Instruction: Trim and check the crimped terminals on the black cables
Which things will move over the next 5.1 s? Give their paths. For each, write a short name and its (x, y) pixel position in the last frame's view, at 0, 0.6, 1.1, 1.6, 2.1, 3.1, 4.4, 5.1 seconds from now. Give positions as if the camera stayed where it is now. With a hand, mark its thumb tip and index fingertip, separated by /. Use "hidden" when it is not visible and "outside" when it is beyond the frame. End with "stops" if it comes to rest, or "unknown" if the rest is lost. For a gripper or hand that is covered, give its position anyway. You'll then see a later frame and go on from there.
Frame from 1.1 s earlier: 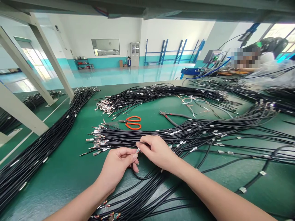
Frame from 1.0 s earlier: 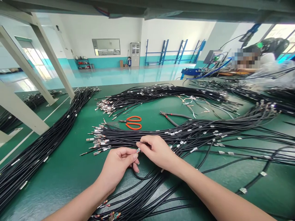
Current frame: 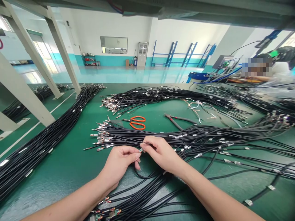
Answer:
small metal trimming tool: (147, 144) (147, 143) (146, 145) (146, 144) (147, 144) (146, 146) (138, 146) (154, 135)
left hand: (141, 152)/(142, 156) (140, 152)/(141, 152) (141, 152)/(141, 155) (141, 152)/(142, 150) (142, 153)/(142, 154) (142, 156)/(141, 156) (121, 186)/(117, 195) (145, 146)/(153, 155)
right hand: (141, 142)/(150, 152) (141, 141)/(146, 150) (142, 143)/(145, 152) (143, 143)/(144, 149) (142, 143)/(145, 151) (143, 146)/(145, 151) (144, 143)/(139, 147) (151, 134)/(148, 137)

